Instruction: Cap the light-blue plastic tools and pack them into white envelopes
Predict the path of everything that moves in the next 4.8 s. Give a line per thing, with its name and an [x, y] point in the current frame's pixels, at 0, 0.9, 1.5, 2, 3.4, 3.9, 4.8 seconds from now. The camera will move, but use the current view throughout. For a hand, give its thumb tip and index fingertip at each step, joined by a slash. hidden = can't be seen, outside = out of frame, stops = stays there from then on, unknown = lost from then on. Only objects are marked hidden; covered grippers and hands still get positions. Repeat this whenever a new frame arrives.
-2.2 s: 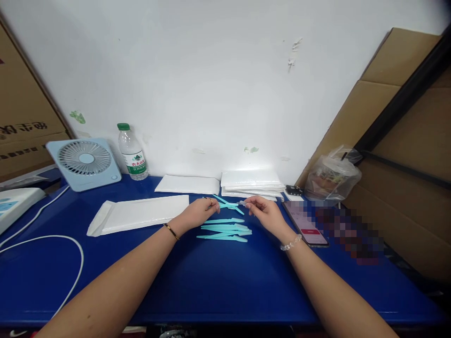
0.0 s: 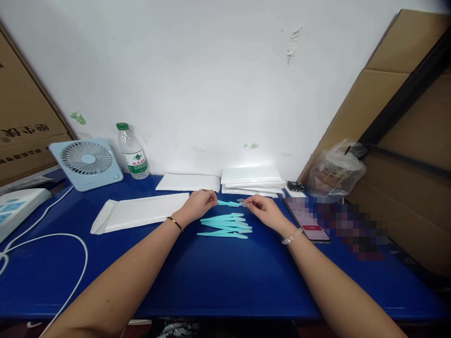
bunch of light-blue plastic tools: [228, 225] [228, 225] [228, 225] [228, 225] [228, 225] [231, 224] [250, 223]
left hand: [217, 203]/[215, 205] [222, 209]/[220, 209] [216, 205]/[214, 207] [217, 201]/[216, 202] [225, 219]/[225, 204] [222, 230]/[225, 221] [256, 260]/[250, 247]
right hand: [247, 204]/[243, 205] [247, 205]/[244, 205] [245, 205]/[244, 206] [244, 208]/[242, 208] [244, 208]/[242, 209] [242, 230]/[236, 223] [236, 223]/[233, 228]

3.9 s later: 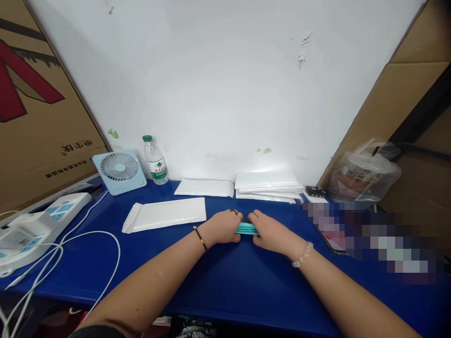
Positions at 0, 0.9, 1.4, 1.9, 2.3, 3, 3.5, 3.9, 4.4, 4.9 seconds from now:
white padded envelope: [166, 213] [166, 213] [170, 217] [221, 183] [239, 207] [242, 203] [239, 202] [229, 204] [228, 271] [229, 264]
bunch of light-blue plastic tools: [246, 228] [265, 228] [270, 204] [276, 202] [279, 204] [325, 173] [278, 175] hidden hidden hidden
left hand: [237, 235]/[239, 226] [272, 265]/[265, 253] [183, 214]/[181, 205] [210, 177]/[207, 172] [222, 202]/[209, 166] [231, 213]/[238, 194] [239, 214]/[240, 194] [240, 219]/[244, 195] [219, 290]/[246, 247] [234, 299]/[241, 303]
right hand: [258, 235]/[251, 228] [251, 226]/[247, 231] [258, 203]/[255, 205] [260, 204]/[257, 202] [264, 209]/[280, 211] [313, 159]/[306, 175] [266, 169]/[259, 174] [271, 186]/[254, 168] [261, 309]/[260, 307] [257, 301]/[252, 298]

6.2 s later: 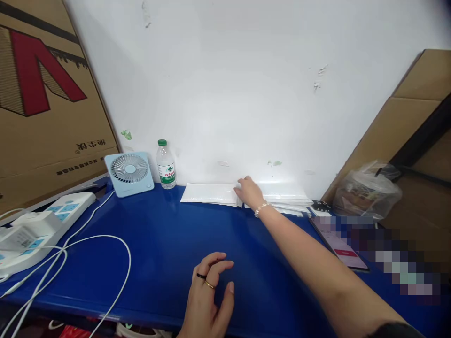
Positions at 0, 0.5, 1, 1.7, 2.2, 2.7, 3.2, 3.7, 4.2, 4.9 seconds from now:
white padded envelope: [278, 191] [272, 187] [246, 234] [253, 206] [244, 193] [190, 221] stops
bunch of light-blue plastic tools: hidden hidden hidden [282, 247] [265, 245] [273, 249] [281, 244] stops
left hand: [227, 283]/[231, 264] [230, 275]/[230, 257] [229, 218]/[215, 211] [249, 171]/[228, 153] [249, 149]/[233, 130] [228, 228]/[227, 197] [249, 226]/[247, 226] [250, 227]/[250, 228] [247, 219]/[248, 217] [258, 229]/[255, 229]
right hand: [238, 189]/[239, 185] [290, 186]/[285, 183] [270, 243]/[259, 236] [263, 252]/[257, 221] [262, 249]/[254, 227] [272, 233]/[262, 219] [273, 224]/[267, 221] [270, 224]/[265, 221] [279, 221]/[276, 221] [269, 228]/[267, 231]

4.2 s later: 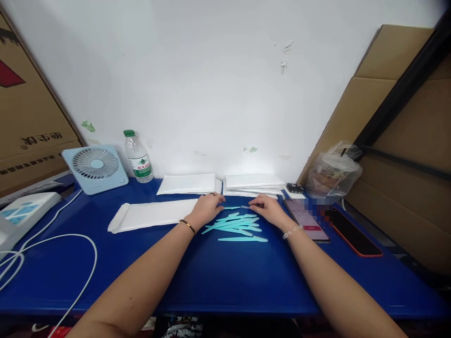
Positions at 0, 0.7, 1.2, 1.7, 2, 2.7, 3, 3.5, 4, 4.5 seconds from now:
left hand: [221, 207]/[223, 205] [230, 215]/[229, 215] [231, 210]/[229, 206] [230, 214]/[229, 217] [222, 209]/[224, 207] [232, 217]/[229, 220] [227, 211]/[224, 215] [237, 217]/[233, 218] [224, 207]/[224, 208] [229, 226]/[226, 224]
right hand: [252, 206]/[249, 206] [240, 214]/[239, 216] [253, 209]/[253, 208] [252, 215]/[253, 216] [255, 209]/[256, 211] [249, 218]/[251, 220] [253, 214]/[254, 216] [255, 225]/[259, 223] [255, 212]/[256, 212] [251, 227]/[254, 227]

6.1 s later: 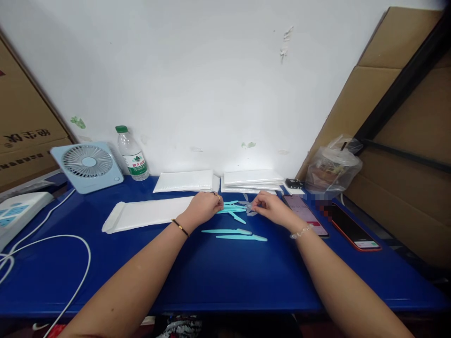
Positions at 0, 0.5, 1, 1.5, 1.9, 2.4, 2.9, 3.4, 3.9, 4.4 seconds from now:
light-blue plastic tool: [242, 238] [242, 238] [238, 236] [237, 211] [234, 199] [237, 203] [240, 234] [233, 239] stops
left hand: [223, 207]/[221, 210] [229, 231]/[227, 231] [231, 218]/[228, 216] [232, 214]/[224, 221] [228, 201]/[224, 207] [231, 205]/[228, 211] [234, 231]/[233, 234] [226, 220]/[224, 220] [225, 214]/[222, 216] [227, 214]/[223, 215]
right hand: [252, 209]/[254, 210] [247, 234]/[249, 233] [256, 239]/[258, 232] [252, 214]/[255, 215] [257, 198]/[256, 197] [252, 198]/[249, 201] [250, 210]/[251, 214] [254, 217]/[253, 219] [250, 204]/[248, 203] [249, 203]/[249, 208]

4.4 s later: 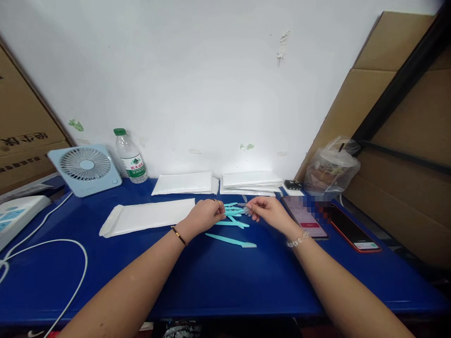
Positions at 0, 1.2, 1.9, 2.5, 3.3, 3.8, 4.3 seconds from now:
light-blue plastic tool: [234, 211] [231, 235] stops
light-blue plastic tool: hidden [239, 212] [240, 199] [236, 205] [236, 205] [236, 215] [239, 235]
left hand: [226, 217]/[222, 218] [230, 214]/[226, 218] [223, 222]/[221, 216] [225, 207]/[221, 213] [224, 206]/[221, 211] [230, 211]/[225, 218] [222, 221]/[222, 219]
right hand: [247, 205]/[248, 210] [245, 218]/[239, 209] [254, 199]/[251, 200] [256, 211]/[256, 209] [253, 204]/[251, 205] [249, 212]/[246, 211] [254, 216]/[251, 217]

